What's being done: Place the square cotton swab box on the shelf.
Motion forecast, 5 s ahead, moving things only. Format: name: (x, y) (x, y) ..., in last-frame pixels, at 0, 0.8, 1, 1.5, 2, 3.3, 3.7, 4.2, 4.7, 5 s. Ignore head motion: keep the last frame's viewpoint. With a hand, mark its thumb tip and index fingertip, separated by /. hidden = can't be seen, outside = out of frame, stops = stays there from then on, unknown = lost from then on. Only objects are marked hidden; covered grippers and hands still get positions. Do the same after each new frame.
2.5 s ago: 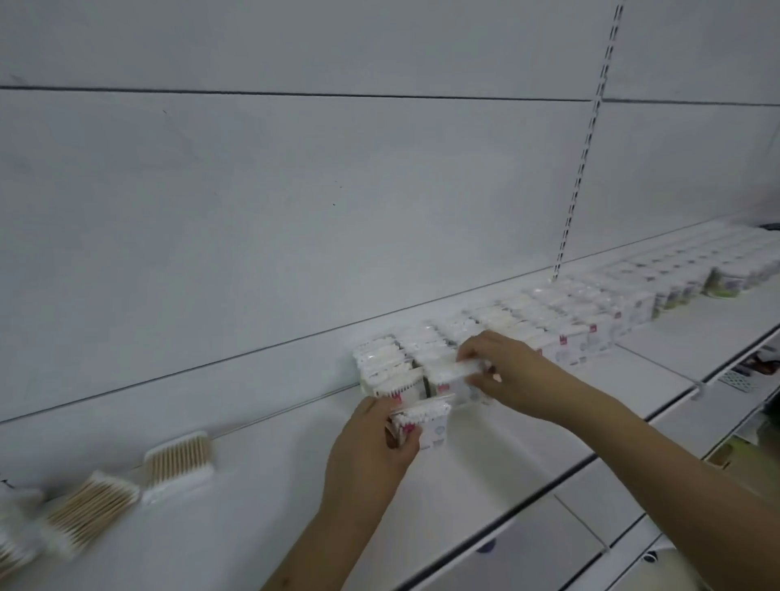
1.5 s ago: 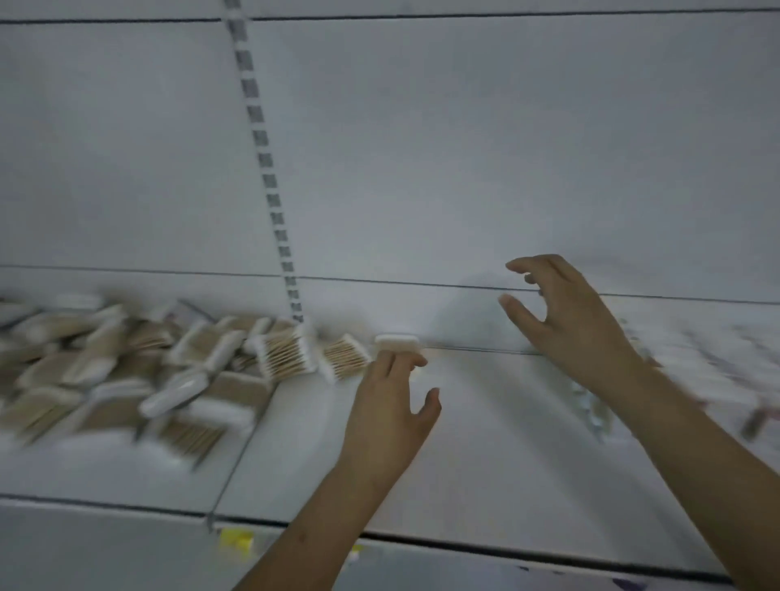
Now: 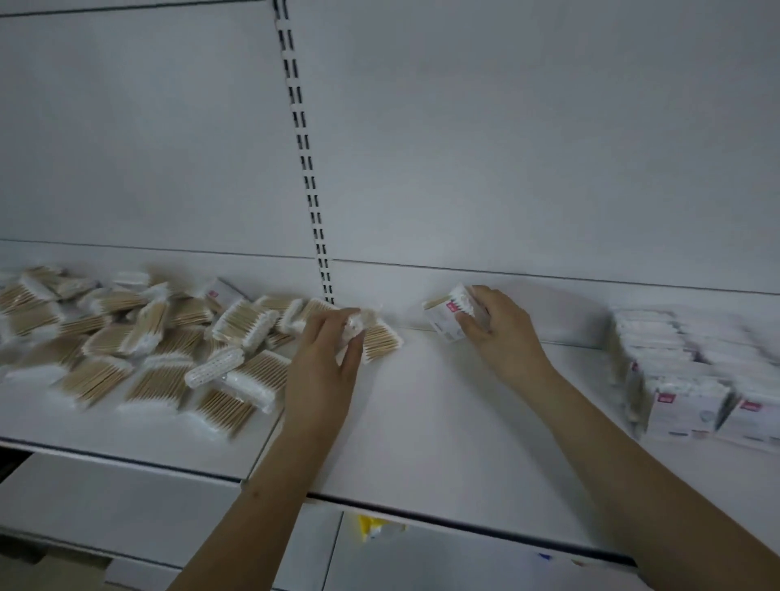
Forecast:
square cotton swab pack: (453, 313) (576, 306) (572, 324) (575, 329) (575, 329) (575, 329) hidden hidden hidden hidden
square cotton swab pack: (345, 328) (520, 313) (517, 324) (513, 322) (513, 322) (513, 322) (513, 322) hidden hidden hidden
square cotton swab pack: (380, 340) (380, 340) (380, 340) (380, 340) (380, 340) (473, 320) (570, 322) (570, 299) (580, 323) (576, 326)
square cotton swab pack: (260, 378) (260, 378) (260, 378) (260, 378) (260, 378) (385, 335) (478, 350) (522, 320) (514, 331) (517, 336)
left hand: (358, 331)/(354, 312) (517, 309)/(515, 296) (512, 318)/(512, 304) (490, 327)/(482, 292) (291, 379)/(273, 343) (378, 334)/(374, 312) (474, 343)/(484, 325) (515, 313)/(527, 296) (506, 325)/(512, 306) (511, 320)/(512, 313)
right hand: (460, 314)/(459, 296) (585, 298)/(583, 280) (587, 312)/(578, 297) (565, 257)/(570, 259) (349, 327)/(364, 295) (492, 290)/(477, 299) (585, 320)/(583, 288) (575, 308)/(577, 264) (571, 326)/(584, 304) (577, 328)/(582, 302)

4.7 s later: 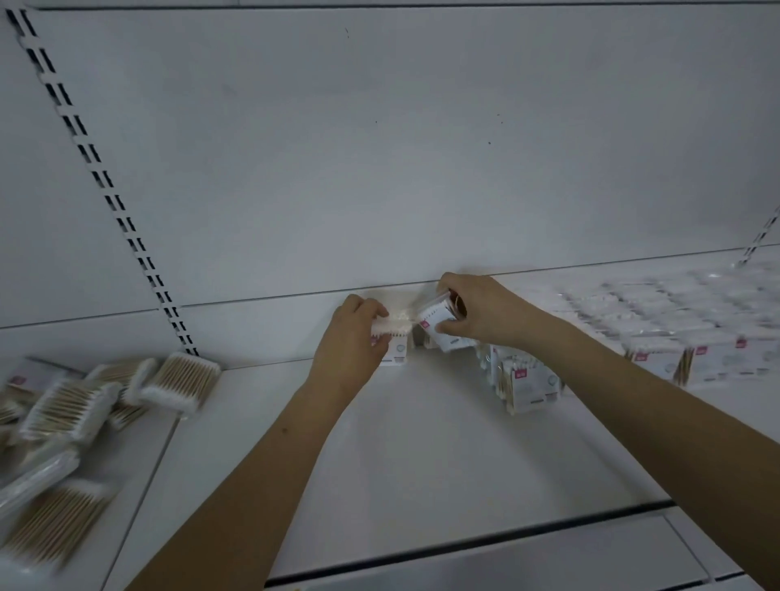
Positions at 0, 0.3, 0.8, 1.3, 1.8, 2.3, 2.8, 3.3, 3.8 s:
square cotton swab pack: (444, 322) (442, 325) (449, 335) (439, 339) (439, 339) (439, 339) hidden hidden hidden
square cotton swab pack: (182, 381) (182, 381) (182, 381) (182, 381) (174, 388) (212, 362) (346, 335) (452, 336) (454, 355)
square cotton swab pack: (51, 524) (51, 524) (51, 524) (51, 524) (62, 516) (97, 479) (268, 383) (394, 356) (401, 356)
left hand: (383, 337)/(385, 317) (386, 331)/(386, 324) (390, 341)/(388, 316) (184, 457)/(171, 428) (82, 550)/(42, 507) (78, 468)/(77, 516) (275, 391)/(259, 374) (388, 354)/(378, 333) (395, 366)/(368, 327)
right hand: (438, 326)/(444, 303) (445, 326)/(444, 301) (457, 326)/(461, 304) (241, 360)/(247, 315) (173, 421)/(179, 368) (226, 359)/(226, 339) (353, 319)/(350, 308) (460, 323)/(459, 308) (437, 308)/(450, 298)

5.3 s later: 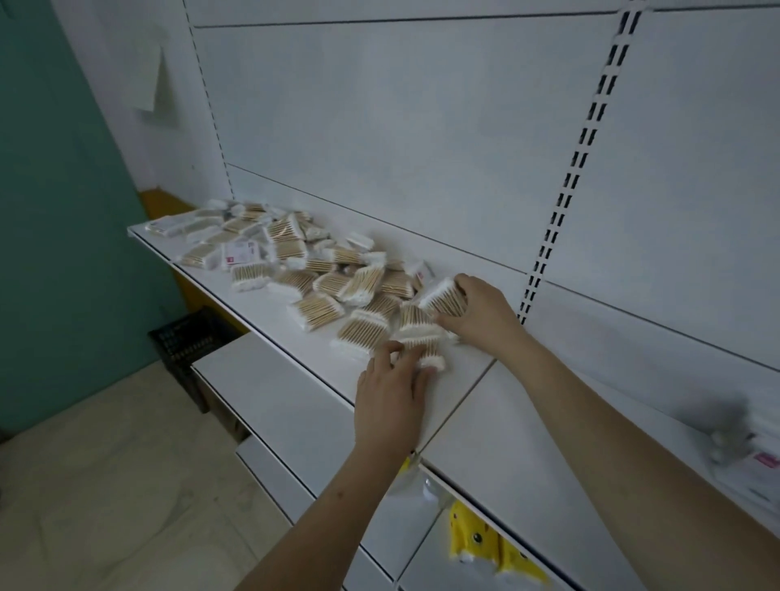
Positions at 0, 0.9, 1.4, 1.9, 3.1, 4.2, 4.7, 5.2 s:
square cotton swab pack: (441, 299) (715, 358) outside outside hidden outside hidden hidden
square cotton swab pack: (420, 351) (552, 356) (771, 444) outside hidden (751, 471) hidden hidden
square cotton swab pack: (473, 312) (473, 312) (473, 312) (473, 312) (450, 299) (546, 384) outside outside
square cotton swab pack: (362, 331) (362, 331) (362, 331) hidden (371, 337) (465, 346) (763, 517) outside
left hand: (427, 366)/(423, 349) (540, 343)/(553, 353) (751, 452)/(747, 423) (764, 482)/(754, 453) (389, 347)/(372, 323) (464, 361)/(463, 344) (749, 521)/(759, 485) outside/(778, 465)
right hand: (430, 316)/(449, 299) (749, 287)/(680, 286) outside outside (425, 307)/(457, 286) (555, 376)/(557, 362) outside outside

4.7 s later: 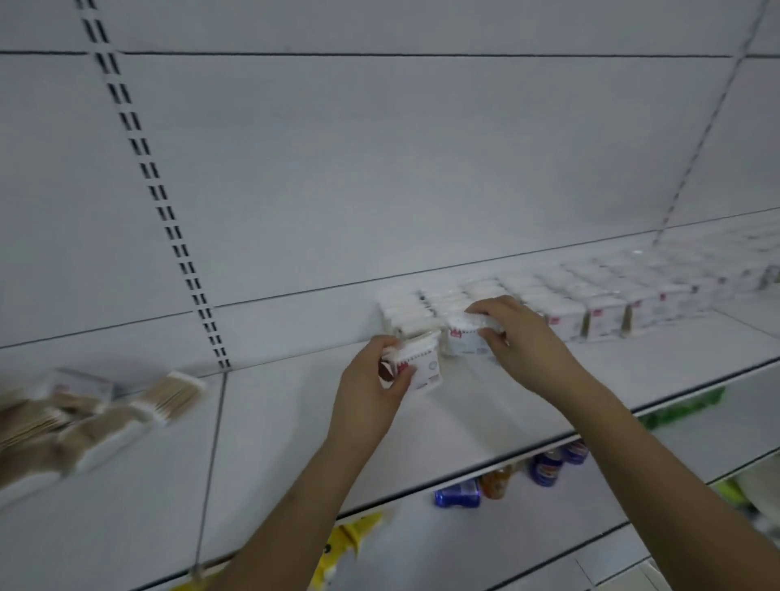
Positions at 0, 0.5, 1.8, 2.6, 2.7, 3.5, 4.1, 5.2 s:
square cotton swab pack: (470, 334) (475, 340) hidden (420, 350) (420, 350) hidden hidden hidden
square cotton swab pack: (413, 362) (433, 348) hidden (391, 356) (391, 356) hidden hidden hidden
square cotton swab pack: (168, 396) (168, 396) (158, 399) (204, 385) (227, 378) (478, 339) (480, 351) hidden
square cotton swab pack: (107, 439) (107, 439) (107, 439) (123, 443) (122, 441) (426, 359) stops
left hand: (411, 369)/(403, 347) (422, 349)/(406, 328) (106, 464)/(83, 433) (129, 443)/(124, 441) (122, 432)/(130, 453) (415, 356)/(415, 345) (413, 375)/(384, 332) outside
right hand: (484, 329)/(468, 311) (488, 327)/(476, 316) (144, 427)/(161, 372) (201, 368)/(212, 380) (228, 357)/(232, 363) (491, 323)/(484, 310) (452, 311)/(451, 286) (59, 422)/(70, 390)

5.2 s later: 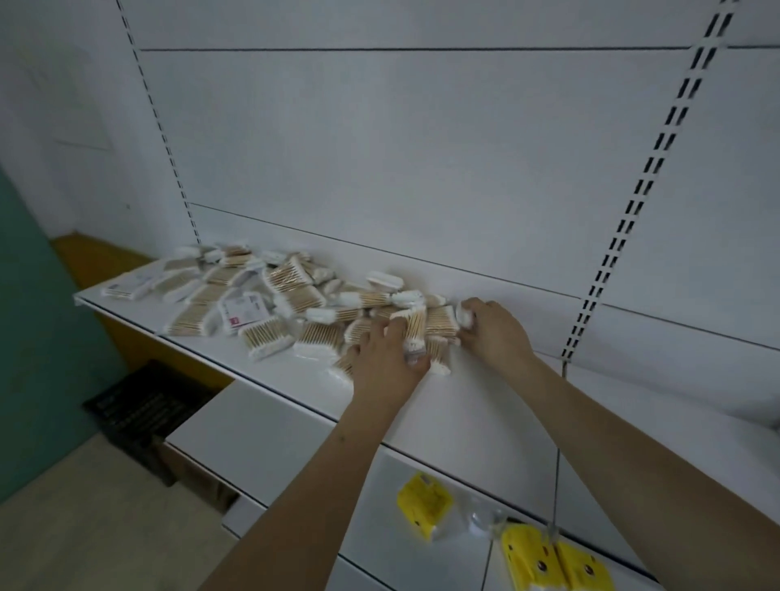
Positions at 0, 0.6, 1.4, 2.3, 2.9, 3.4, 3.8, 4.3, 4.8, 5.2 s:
square cotton swab pack: (464, 317) (544, 348) outside (772, 405) (769, 403) (769, 403) (769, 403) (769, 403) (769, 403) hidden
square cotton swab pack: (412, 329) (457, 329) (695, 384) (685, 384) stops
square cotton swab pack: (345, 364) (345, 364) (345, 364) (345, 364) (345, 364) (374, 370) (373, 363) (371, 352) (405, 350) (643, 379)
square cotton swab pack: (439, 356) (439, 356) (439, 356) (439, 356) (439, 356) (439, 356) (422, 350) (430, 345) (532, 362) (749, 419)
left hand: (427, 354)/(402, 323) (440, 306)/(444, 322) (695, 376)/(689, 353) (676, 367)/(681, 363) (582, 358)/(583, 331) (382, 379)/(371, 354) (375, 369)/(366, 353) (372, 366)/(353, 339) (406, 357)/(392, 322) (630, 378)/(640, 353)
right hand: (455, 335)/(465, 315) (551, 339)/(544, 330) outside outside/(772, 379) (663, 287)/(666, 275) (425, 341)/(443, 321) (407, 365)/(424, 338) (443, 344)/(440, 325) (536, 359)/(546, 357) (762, 430)/outside

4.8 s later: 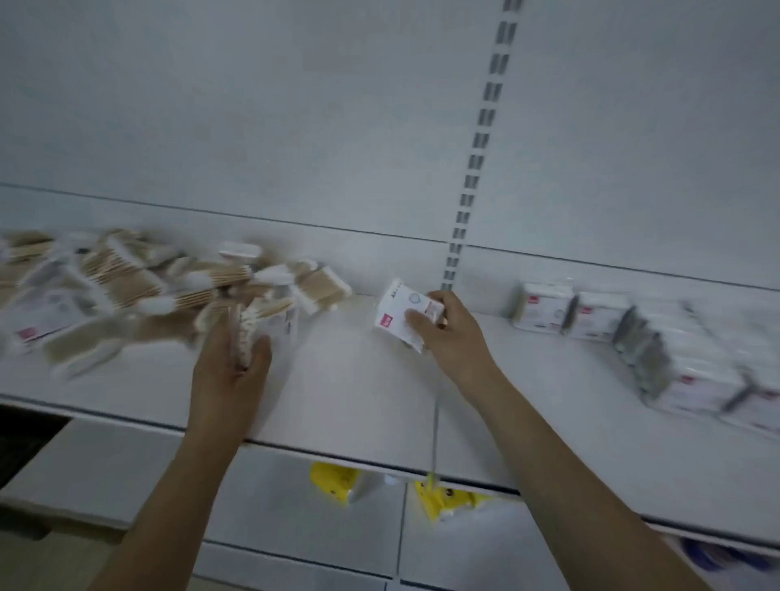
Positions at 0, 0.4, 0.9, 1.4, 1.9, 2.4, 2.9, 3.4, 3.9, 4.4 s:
square cotton swab pack: (268, 329) (505, 312) (533, 309) stops
square cotton swab pack: (408, 314) (587, 330) (588, 333) (589, 328) (595, 324) (595, 324) (595, 324) (595, 324) hidden hidden
square cotton swab pack: (232, 315) (232, 315) (232, 315) (232, 315) (232, 315) (249, 308) (252, 291) (257, 294) (440, 313) (534, 331)
square cotton swab pack: (322, 289) (322, 289) (322, 289) (322, 289) (322, 289) (315, 287) (316, 289) (365, 277) (532, 290) (603, 325)
left hand: (265, 337)/(243, 299) (493, 314)/(499, 288) (531, 322)/(517, 296) (531, 320)/(517, 311) (473, 331)/(458, 302) (255, 326)/(222, 304) (239, 296)/(240, 299) (250, 307)/(246, 284) (432, 309)/(430, 293) (532, 322)/(535, 309)
right hand: (409, 312)/(418, 307) (595, 337)/(609, 334) (607, 344)/(627, 331) (584, 348)/(594, 338) (536, 273)/(540, 260) (296, 303)/(318, 266) (308, 294)/(317, 278) (354, 272)/(364, 266) (545, 290)/(550, 268) (635, 315)/(626, 296)

